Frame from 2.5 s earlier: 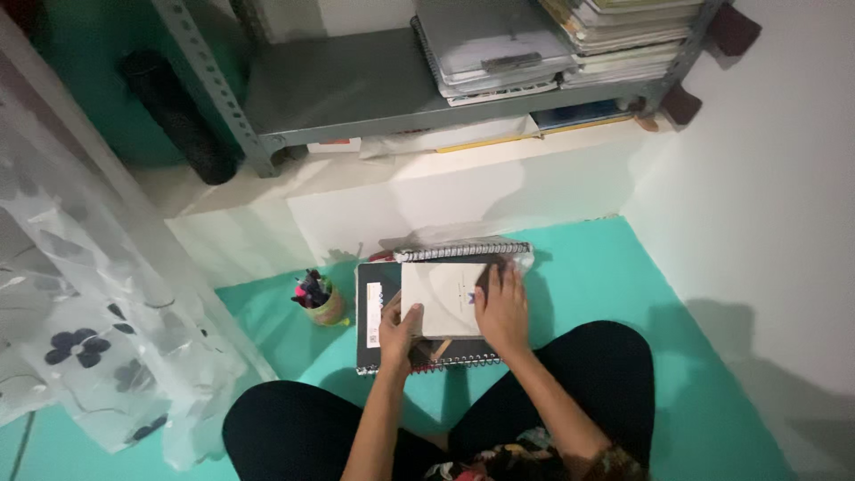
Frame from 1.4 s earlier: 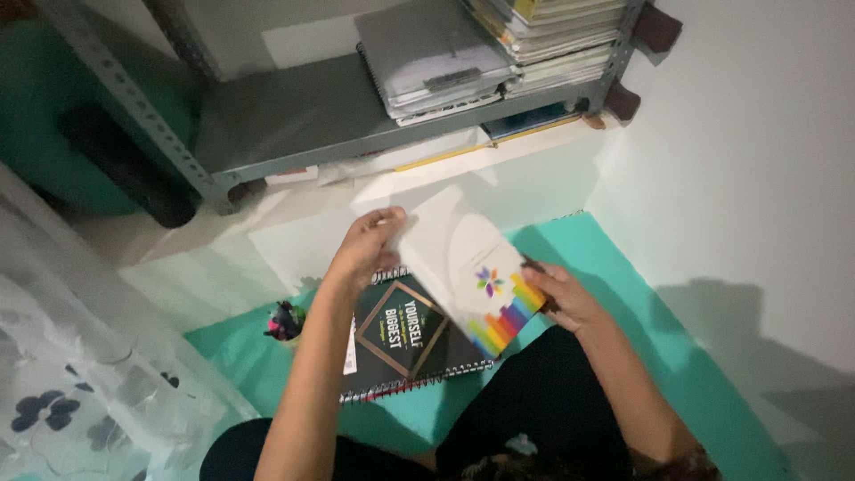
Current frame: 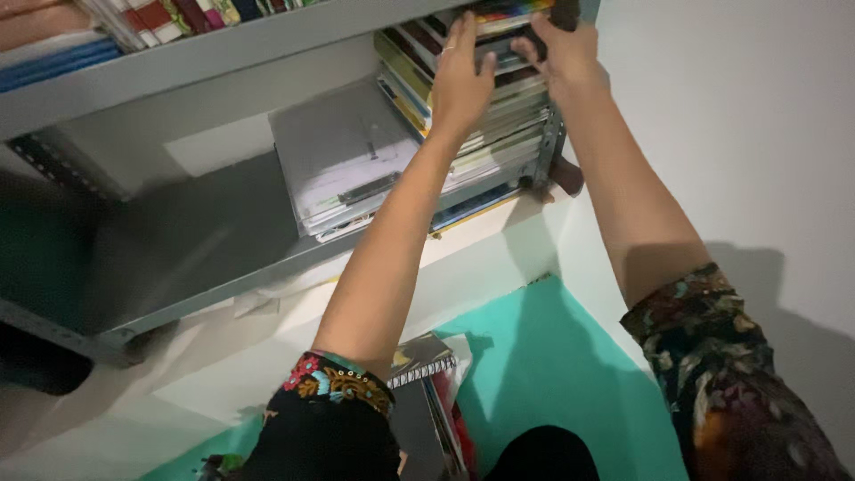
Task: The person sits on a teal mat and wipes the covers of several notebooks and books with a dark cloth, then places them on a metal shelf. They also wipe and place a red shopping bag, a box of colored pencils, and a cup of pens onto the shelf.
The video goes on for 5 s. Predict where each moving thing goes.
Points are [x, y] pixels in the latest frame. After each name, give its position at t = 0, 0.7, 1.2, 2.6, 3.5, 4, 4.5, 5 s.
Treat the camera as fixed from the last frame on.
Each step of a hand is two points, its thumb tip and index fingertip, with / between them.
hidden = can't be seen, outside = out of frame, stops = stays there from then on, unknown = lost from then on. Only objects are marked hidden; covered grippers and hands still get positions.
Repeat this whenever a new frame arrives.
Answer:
dark wiping cloth: [561, 17] [550, 24] [460, 289] [394, 436] [492, 380] [373, 447] [414, 413] [389, 385]
black and gold spiral notebook with white wolf back cover: [421, 358] [421, 358] [421, 358] [400, 367] [398, 423] [402, 418] [408, 415] [408, 422]
left hand: [491, 55]/[467, 12] [493, 96]/[453, 56] [367, 378]/[346, 357] [372, 416]/[355, 379] outside [340, 468]/[311, 477] [331, 446]/[339, 451] [323, 455]/[331, 456]
right hand: [537, 16]/[535, 16] [522, 16]/[534, 19] [454, 292]/[456, 289] [402, 452]/[395, 432] [497, 387]/[504, 371] outside/[371, 455] [398, 430]/[416, 398] [376, 416]/[383, 383]

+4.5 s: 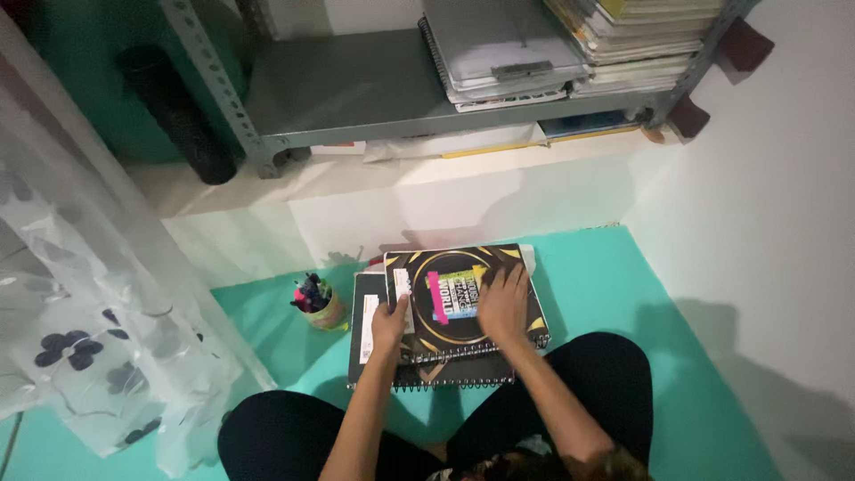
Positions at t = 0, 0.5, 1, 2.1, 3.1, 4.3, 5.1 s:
dark wiping cloth: [497, 274] [478, 248] [405, 278] [478, 287] [472, 239] [425, 331] [446, 270]
left hand: [404, 296]/[407, 305] [402, 296]/[405, 302] [385, 294]/[400, 296] [401, 298]/[401, 297] [398, 300]/[403, 301] [401, 301]/[404, 302] [394, 297]/[406, 303]
right hand: [480, 283]/[501, 263] [462, 270]/[473, 246] [411, 303]/[400, 277] [453, 321]/[470, 305] [460, 260]/[465, 249] [418, 364]/[416, 337] [439, 293]/[439, 274]

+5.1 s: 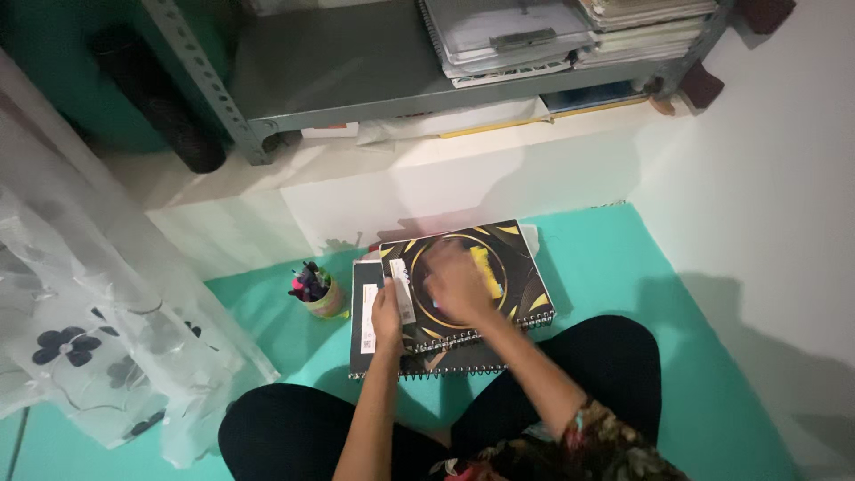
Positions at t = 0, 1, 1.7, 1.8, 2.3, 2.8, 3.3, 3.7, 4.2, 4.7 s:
dark wiping cloth: [441, 254] [497, 261] [529, 251] [541, 226] [492, 263] [500, 232] [438, 250] [410, 272] [475, 228] [509, 247]
black and gold spiral notebook with white wolf back cover: [465, 283] [463, 284] [499, 256] [523, 253] [468, 297] stops
left hand: [389, 282]/[402, 288] [393, 286]/[400, 294] [424, 263]/[407, 248] [440, 280]/[434, 254] [418, 297]/[418, 288] [418, 296]/[407, 285] [404, 291]/[407, 287] [385, 290]/[408, 289] [391, 290]/[402, 284] [401, 290]/[403, 285]
right hand: [434, 277]/[434, 258] [467, 272]/[492, 247] [540, 264]/[522, 234] [535, 254]/[528, 208] [464, 282]/[496, 250] [480, 241]/[495, 224] [443, 274]/[448, 250] [415, 291]/[414, 274] [463, 248]/[466, 236] [492, 263]/[507, 239]

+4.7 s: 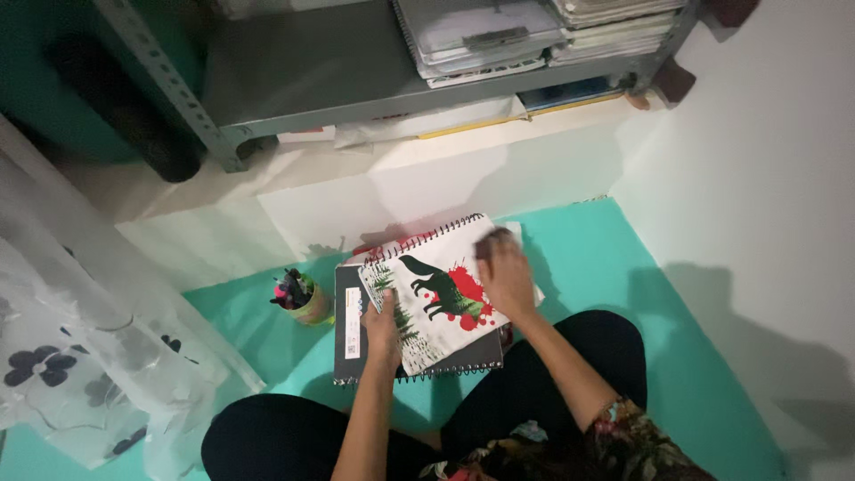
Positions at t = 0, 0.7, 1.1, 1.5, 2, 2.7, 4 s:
dark wiping cloth: [493, 244] [486, 230] [411, 254] [453, 234] [494, 261] [448, 235] [525, 258]
black and gold spiral notebook with white wolf back cover: [449, 293] [450, 293] [453, 291] [453, 293] [449, 292] [453, 292] [458, 278]
left hand: [387, 292]/[389, 287] [401, 295]/[397, 290] [383, 293]/[391, 287] [385, 293]/[393, 290] [384, 291]/[392, 289] [388, 292]/[394, 291] [425, 272]/[415, 251]
right hand: [476, 262]/[490, 237] [468, 241]/[485, 218] [418, 288]/[413, 258] [444, 263]/[450, 247] [484, 283]/[500, 257] [445, 261]/[454, 234] [521, 254]/[521, 250]

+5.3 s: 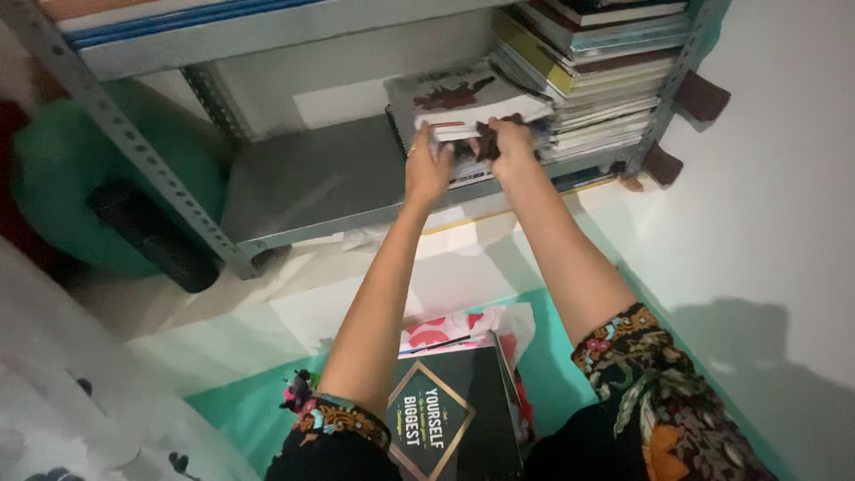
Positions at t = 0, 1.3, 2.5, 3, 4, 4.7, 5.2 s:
dark wiping cloth: [492, 139] [513, 352] [477, 316] [440, 327] [454, 402] [382, 348] [476, 316]
black and gold spiral notebook with white wolf back cover: [465, 102] [462, 130] stops
black 'Yourself Biggest' spiral notebook with brown patterned back: [434, 420] [430, 419] [440, 375] stops
left hand: [450, 147]/[425, 119] [358, 405]/[336, 405] [370, 381]/[372, 371] [364, 379]/[373, 375] stops
right hand: [492, 117]/[492, 118] [515, 337]/[512, 336] [456, 330]/[475, 304] [429, 344]/[437, 320] [438, 435]/[443, 407] [379, 381]/[378, 371] [452, 333]/[466, 307]

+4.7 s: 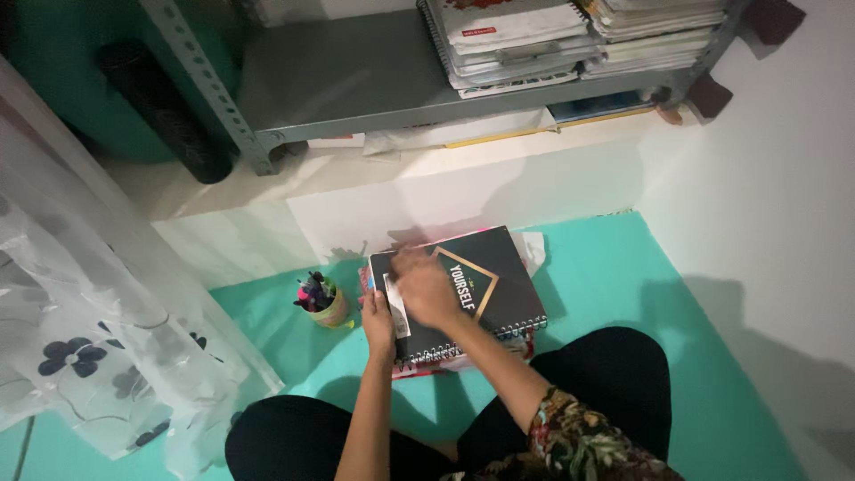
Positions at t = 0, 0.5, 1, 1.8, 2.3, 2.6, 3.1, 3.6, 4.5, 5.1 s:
dark wiping cloth: [403, 258] [497, 236] [439, 292] [478, 263] [450, 350] [509, 286] [522, 196] [439, 305] [490, 262] [446, 250]
black 'Yourself Biggest' spiral notebook with brown patterned back: [453, 291] [451, 295] [449, 294] [451, 295] [451, 296] [471, 280] [497, 288] [469, 299] stops
left hand: [378, 294]/[383, 289] [377, 294]/[387, 290] [376, 291]/[385, 291] [383, 294]/[383, 289] [385, 289]/[381, 275] [400, 255]/[380, 249] [451, 288]/[444, 269] [418, 303]/[420, 296] [406, 305]/[416, 305] [400, 307]/[411, 303]
right hand: [398, 288]/[398, 278] [472, 250]/[487, 227] [439, 322]/[432, 292] [467, 285]/[478, 260] [454, 381]/[444, 325] [518, 294]/[503, 273] [509, 205]/[525, 178] [441, 333]/[440, 305] [487, 286]/[492, 265] [454, 274]/[451, 256]

